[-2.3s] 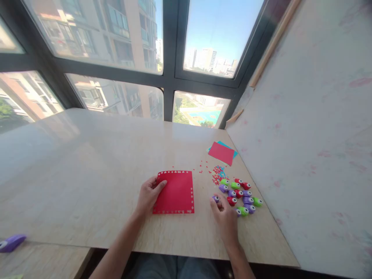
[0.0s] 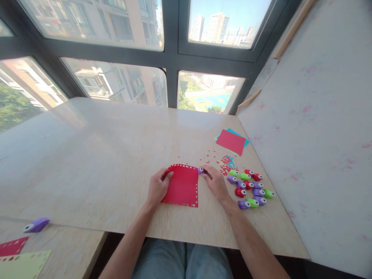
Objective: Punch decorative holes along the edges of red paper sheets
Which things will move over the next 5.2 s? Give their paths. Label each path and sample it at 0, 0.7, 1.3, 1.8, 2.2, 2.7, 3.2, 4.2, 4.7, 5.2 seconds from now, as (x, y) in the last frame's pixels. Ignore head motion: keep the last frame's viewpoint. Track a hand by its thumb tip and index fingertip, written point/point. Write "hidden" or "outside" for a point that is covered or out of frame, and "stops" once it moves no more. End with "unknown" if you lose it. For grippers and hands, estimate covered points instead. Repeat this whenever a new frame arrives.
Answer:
right hand: (204, 173)/(199, 167) (203, 174)/(204, 165) (204, 174)/(204, 167) (205, 175)/(202, 169) (204, 176)/(201, 169) (201, 177)/(197, 171) (200, 177)/(197, 169) (201, 176)/(197, 168) (208, 166)/(208, 169) (198, 169)/(204, 175)

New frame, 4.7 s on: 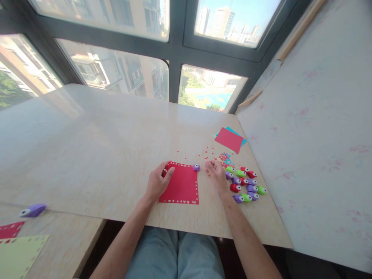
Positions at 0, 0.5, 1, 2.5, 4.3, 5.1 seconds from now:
red paper sheet with punched border: (181, 184) (180, 184) (181, 185) (181, 184) (183, 192) (181, 186)
small purple craft punch: (196, 167) (196, 168) (196, 169) (197, 168) (185, 154) (147, 153)
left hand: (173, 168)/(172, 163) (170, 167)/(172, 162) (171, 169)/(172, 163) (171, 169)/(172, 164) (171, 174)/(176, 173) (162, 166)/(170, 164)
right hand: (206, 162)/(206, 165) (197, 164)/(202, 169) (196, 165)/(201, 170) (198, 163)/(204, 170) (184, 155)/(189, 154) (144, 155)/(147, 154)

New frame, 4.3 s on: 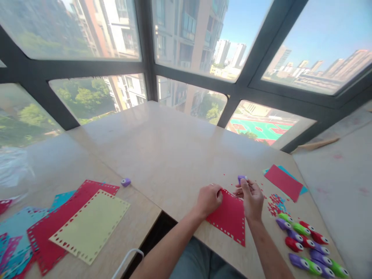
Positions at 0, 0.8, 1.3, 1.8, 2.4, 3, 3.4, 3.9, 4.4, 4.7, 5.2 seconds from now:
red paper sheet with punched border: (228, 216) (228, 209) (229, 216) (227, 219) (235, 225) (236, 218) (236, 218) (237, 218) (236, 216) (234, 211) (229, 213)
small purple craft punch: (242, 180) (199, 166) (197, 169) (165, 148) stops
small purple craft punch: (284, 225) (284, 225) (284, 225) (284, 225) (284, 225) (284, 225) (284, 225) (269, 217) (263, 218) (260, 214) (259, 216)
left hand: (220, 193)/(223, 194) (212, 182)/(219, 183) (217, 186)/(220, 189) (219, 189)/(221, 191) (220, 189)/(224, 189) (220, 187)/(223, 186) (221, 187)/(222, 185) (226, 194)/(225, 186) (223, 190)/(224, 184) (221, 187)/(221, 187) (223, 187)/(220, 186)
right hand: (243, 180)/(242, 180) (197, 166)/(198, 166) (197, 171)/(195, 168) (188, 174)/(184, 162) (217, 185)/(213, 180) (284, 244)/(281, 233) (277, 232)/(284, 222) (275, 225)/(272, 218) (268, 222)/(264, 209) (262, 216)/(258, 208) (260, 217)/(261, 215)

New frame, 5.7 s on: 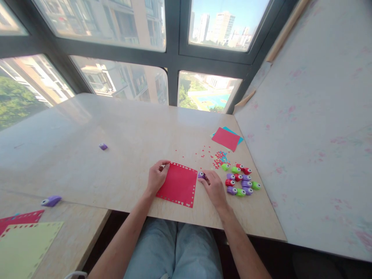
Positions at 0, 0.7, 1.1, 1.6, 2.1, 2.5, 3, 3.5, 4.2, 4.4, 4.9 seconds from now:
small purple craft punch: (201, 175) (202, 173) (201, 172) (201, 171) (198, 172) stops

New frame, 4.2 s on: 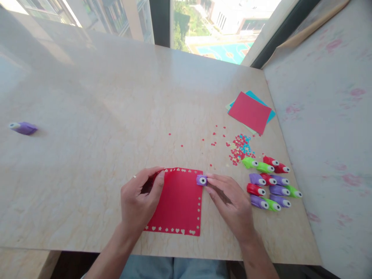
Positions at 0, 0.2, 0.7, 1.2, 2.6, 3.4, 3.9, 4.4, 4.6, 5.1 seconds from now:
red paper sheet with punched border: (176, 201) (179, 202) (178, 204) (178, 208) (176, 207) (172, 216) (173, 218) (175, 220) (178, 224) (172, 227)
small purple craft punch: (202, 180) (205, 180) (205, 182) (204, 184) (203, 188) (228, 182) (229, 185) (218, 176) (198, 173) (166, 159)
left hand: (162, 174)/(163, 172) (162, 174)/(163, 171) (163, 174)/(166, 171) (163, 175)/(167, 174) (161, 174)/(166, 171) (153, 183)/(159, 179) (153, 185)/(160, 180) (157, 184)/(163, 180) (162, 185)/(167, 182) (161, 186)/(168, 183)
right hand: (211, 188)/(207, 181) (213, 189)/(213, 177) (214, 182)/(216, 188) (208, 182)/(214, 186) (204, 180)/(213, 186) (220, 176)/(221, 167) (227, 180)/(226, 162) (211, 169)/(213, 161) (197, 167)/(199, 157) (174, 156)/(177, 146)

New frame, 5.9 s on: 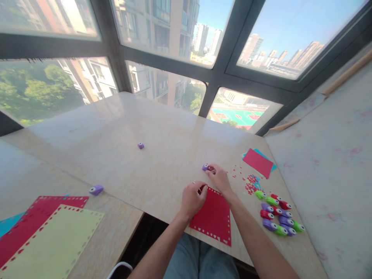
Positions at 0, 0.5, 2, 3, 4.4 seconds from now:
red paper sheet with punched border: (213, 216) (210, 222) (213, 211) (213, 208) (215, 208)
small purple craft punch: (206, 167) (149, 149) stops
small purple craft punch: (270, 226) (270, 226) (270, 223) (249, 210) (233, 197)
right hand: (207, 171)/(206, 168) (172, 165)/(169, 159) (273, 228)/(271, 219) (245, 206)/(244, 203) (237, 200)/(232, 193)

